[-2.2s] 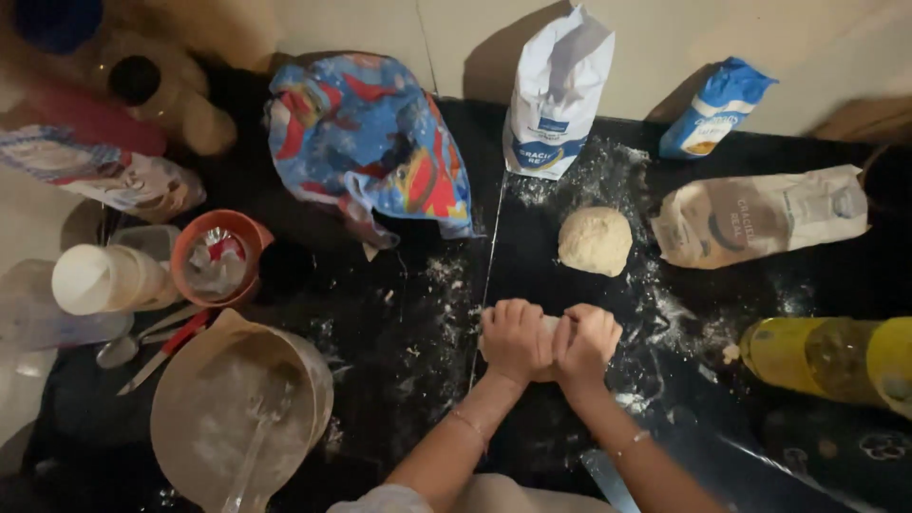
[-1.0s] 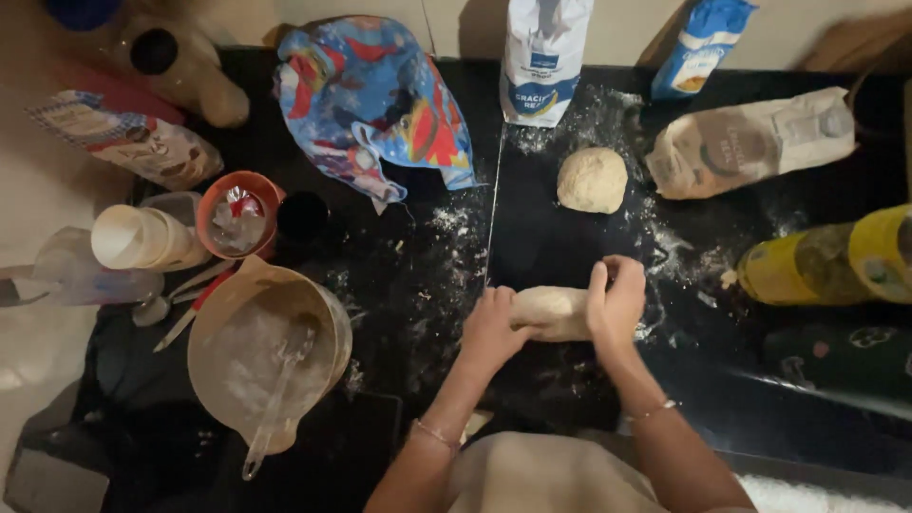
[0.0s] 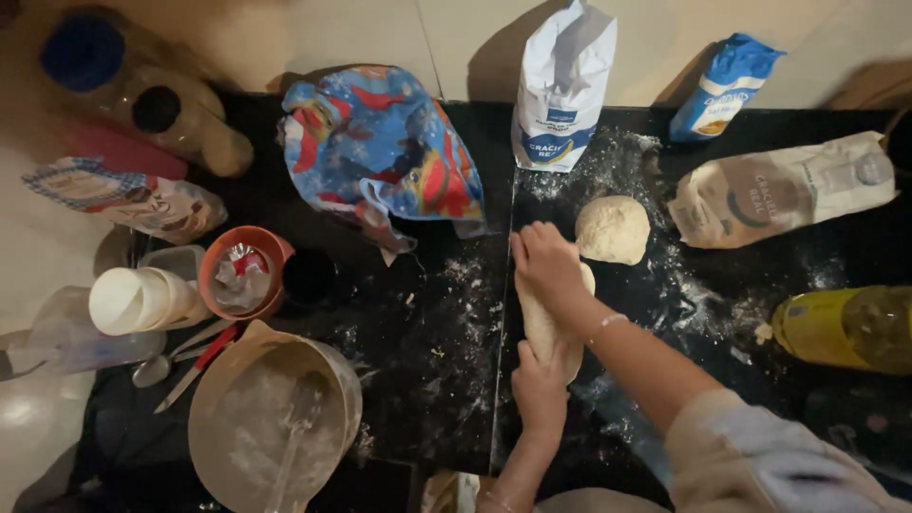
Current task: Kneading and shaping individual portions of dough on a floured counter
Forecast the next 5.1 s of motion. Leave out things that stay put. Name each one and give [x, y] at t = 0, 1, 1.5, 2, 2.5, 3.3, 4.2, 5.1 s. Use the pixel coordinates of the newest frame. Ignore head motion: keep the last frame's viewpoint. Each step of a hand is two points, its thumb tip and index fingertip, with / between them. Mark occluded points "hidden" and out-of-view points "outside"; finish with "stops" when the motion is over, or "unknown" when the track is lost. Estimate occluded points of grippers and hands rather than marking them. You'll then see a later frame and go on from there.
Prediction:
pale dough portion: [553, 316] [552, 320] [565, 326] [550, 312] [566, 318] [563, 290] [544, 312] [549, 305]
left hand: [563, 343]/[543, 357] [585, 407]/[567, 350] [587, 408]/[572, 355] [582, 398]/[563, 348] [575, 404]/[559, 355] [571, 351]/[562, 320] [571, 368]/[566, 344] [579, 375]/[579, 337]
right hand: [512, 237]/[525, 251] [500, 272]/[519, 287] [533, 337]/[574, 345] [478, 282]/[493, 276] [511, 332]/[535, 336] [599, 261]/[596, 265] [517, 263]/[541, 277] [496, 306]/[510, 292]

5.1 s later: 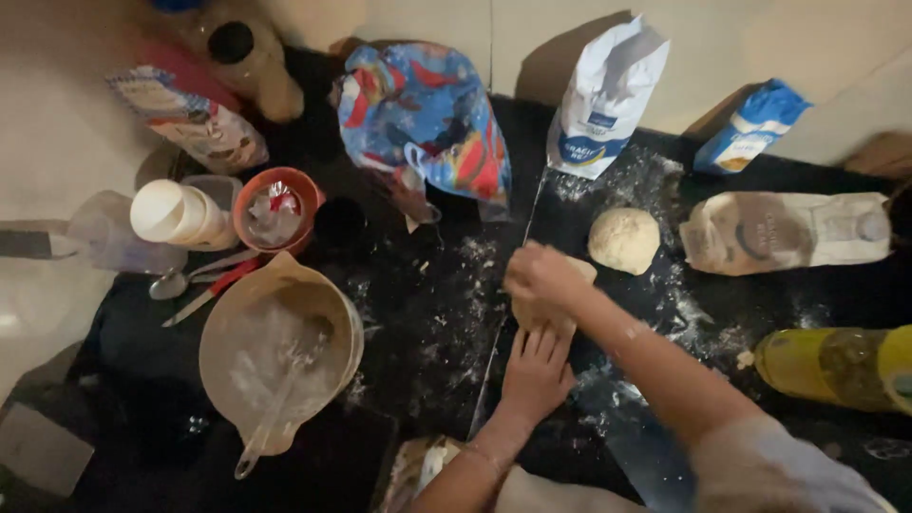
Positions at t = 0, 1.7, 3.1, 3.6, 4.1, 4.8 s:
pale dough portion: [550, 295] [559, 289] [541, 294] [532, 307] [541, 285] [539, 294]
left hand: [565, 364]/[572, 328] [530, 332]/[534, 311] [557, 337]/[549, 333] [556, 359]/[552, 340] [559, 367]/[553, 334] [555, 373]/[558, 342]
right hand: [501, 287]/[516, 278] [608, 270]/[614, 271] [516, 235]/[535, 253] [534, 261]/[543, 287] [527, 200]/[538, 218] [512, 265]/[528, 286]

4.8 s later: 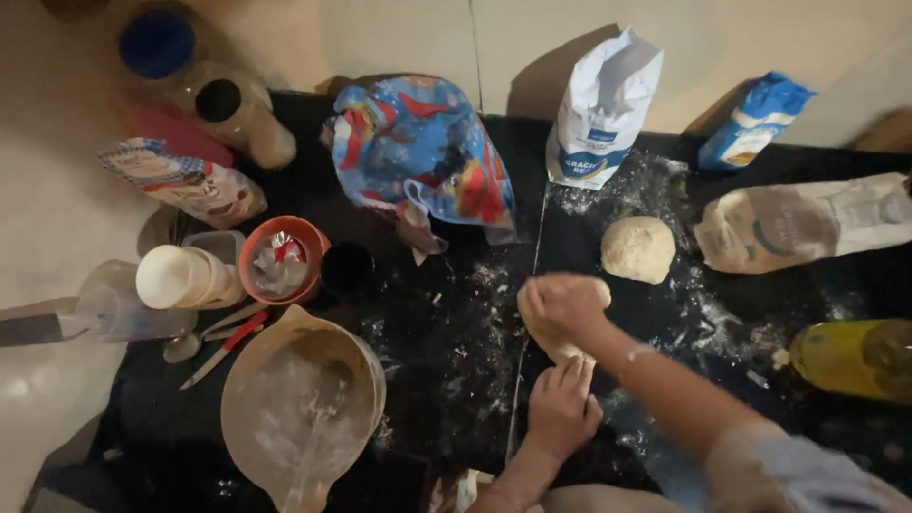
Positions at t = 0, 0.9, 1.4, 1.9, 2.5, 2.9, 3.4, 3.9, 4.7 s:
pale dough portion: [563, 316] [580, 333] [557, 300] [597, 342] [561, 298] [604, 337] [568, 293] [602, 320] [563, 293]
left hand: [591, 399]/[590, 366] [596, 397]/[586, 394] [591, 394]/[586, 359] [595, 393]/[590, 381] [585, 391]/[583, 358] [599, 386]/[590, 371] [572, 386]/[566, 350] [540, 361]/[528, 351] [522, 362]/[510, 346]
right hand: [531, 289]/[549, 308] [554, 324]/[570, 347] [528, 216]/[537, 223] [570, 359]/[592, 373] [497, 261]/[508, 260] [574, 369]/[603, 380] [487, 275]/[504, 283] [552, 350]/[568, 358] [509, 249]/[517, 267]

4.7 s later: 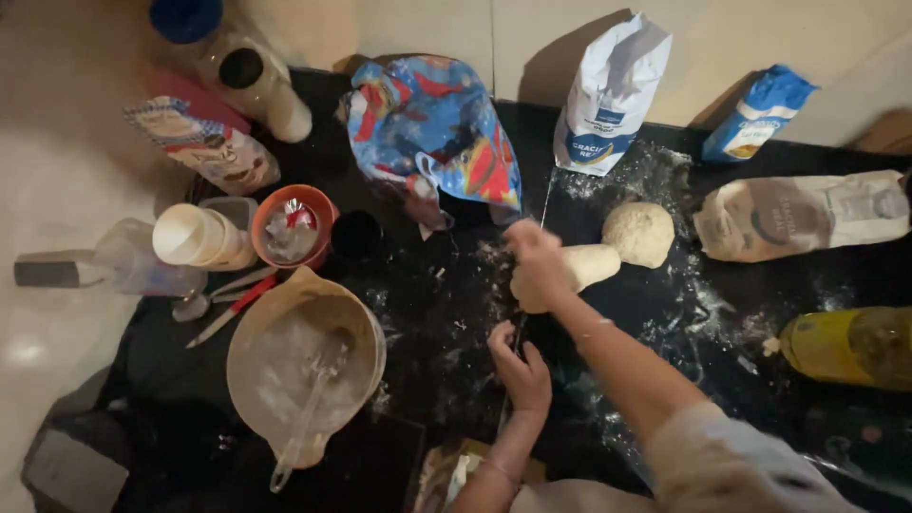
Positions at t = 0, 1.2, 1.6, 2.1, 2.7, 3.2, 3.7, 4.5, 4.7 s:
pale dough portion: [564, 274] [585, 336] [582, 312] [580, 294] [569, 315] [567, 335] [588, 287] [568, 306] [559, 303]
left hand: [521, 340]/[510, 324] [585, 329]/[575, 348] [585, 292]/[553, 268] [568, 242]/[560, 263] [588, 314]/[568, 334] [603, 321]/[597, 298] [619, 257]/[608, 269] [611, 268]/[617, 261] [557, 233]/[542, 256]
right hand: [514, 228]/[521, 247] [601, 335]/[595, 338] [598, 302]/[590, 286] [595, 249]/[594, 257] [600, 322]/[590, 328] [606, 347]/[597, 343] [612, 333]/[642, 289] [551, 342]/[598, 289] [548, 342]/[587, 300]

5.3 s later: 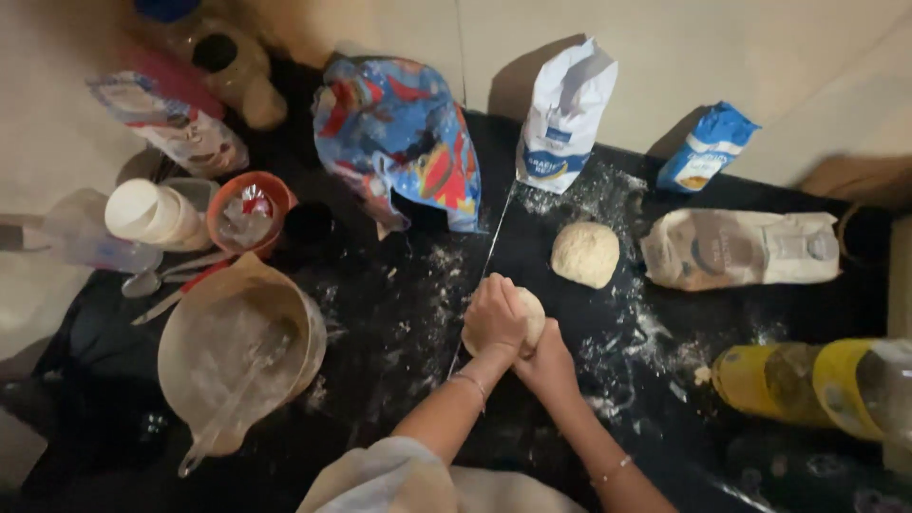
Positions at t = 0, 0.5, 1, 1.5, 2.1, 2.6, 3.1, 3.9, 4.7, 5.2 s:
pale dough portion: [507, 322] [513, 300] [514, 307] [512, 338] [515, 299] [499, 310] [452, 333] [481, 301] [504, 327] [494, 274]
left hand: [508, 280]/[504, 292] [525, 224]/[513, 235] [565, 243]/[538, 269] [543, 314]/[516, 281] [560, 279]/[541, 250] [501, 250]/[498, 274] [477, 307]/[473, 332] [446, 243]/[450, 248] [513, 316]/[496, 290] [518, 257]/[518, 227]
right hand: [507, 347]/[533, 328] [505, 330]/[535, 328] [506, 329]/[541, 320] [512, 370]/[535, 321] [523, 340]/[556, 286] [503, 336]/[532, 319] [501, 343]/[502, 305] [496, 312]/[507, 262] [523, 331]/[530, 300] [531, 272]/[526, 262]

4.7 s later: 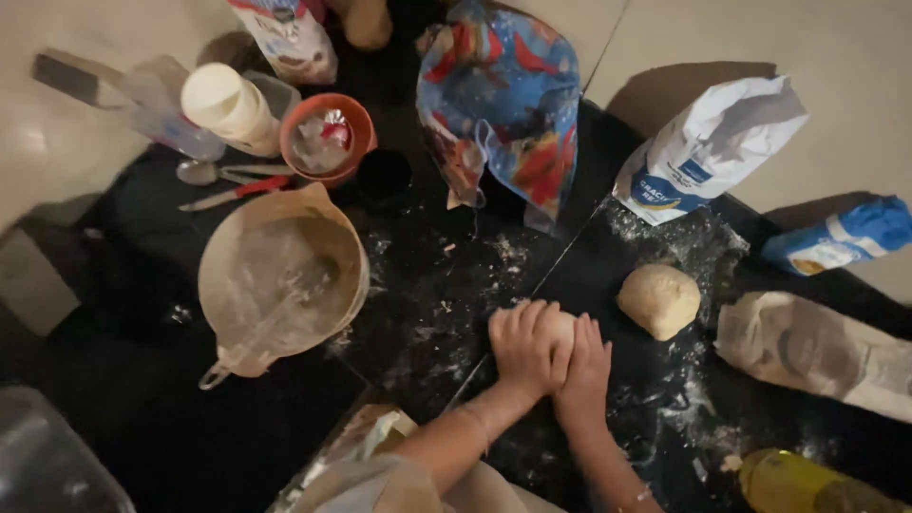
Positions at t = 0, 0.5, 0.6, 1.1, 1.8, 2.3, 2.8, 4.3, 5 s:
pale dough portion: [549, 339] [551, 278] [546, 286] [532, 345] [560, 315] [557, 287] [552, 338] [560, 346] [570, 309]
left hand: [569, 338]/[558, 303] [583, 270]/[595, 239] [565, 211]/[587, 227] [559, 294]/[536, 305] [585, 308]/[587, 277] [605, 236]/[602, 247] [586, 311]/[577, 299] [594, 321]/[592, 305] [593, 280]/[605, 259]
right hand: [562, 347]/[580, 319] [592, 290]/[587, 276] [569, 302]/[572, 297] [569, 322]/[562, 297] [609, 297]/[586, 296] [592, 281]/[586, 303] [582, 322]/[582, 304] [600, 339]/[597, 313] [608, 296]/[610, 280]

